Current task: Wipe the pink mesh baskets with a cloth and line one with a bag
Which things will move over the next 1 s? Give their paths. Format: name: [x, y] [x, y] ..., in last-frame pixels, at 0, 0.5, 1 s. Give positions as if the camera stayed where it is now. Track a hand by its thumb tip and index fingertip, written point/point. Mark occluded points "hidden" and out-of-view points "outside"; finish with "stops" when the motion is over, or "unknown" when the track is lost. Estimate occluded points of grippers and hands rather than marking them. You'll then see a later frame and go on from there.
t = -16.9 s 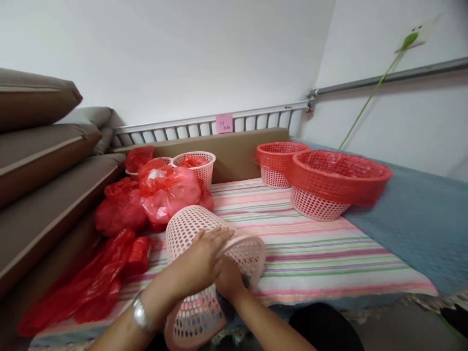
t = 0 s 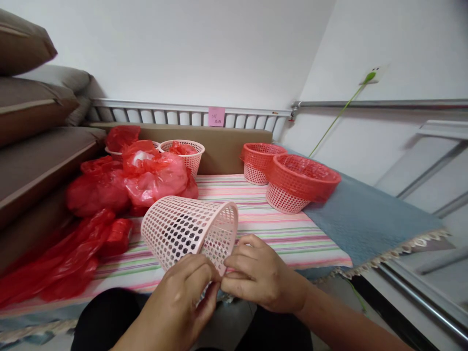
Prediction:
left hand: [213, 281]/[222, 287] [218, 279]/[223, 294] [204, 285]/[210, 293]
right hand: [227, 276]/[220, 281] [233, 286]/[224, 286] [256, 266]/[236, 263]

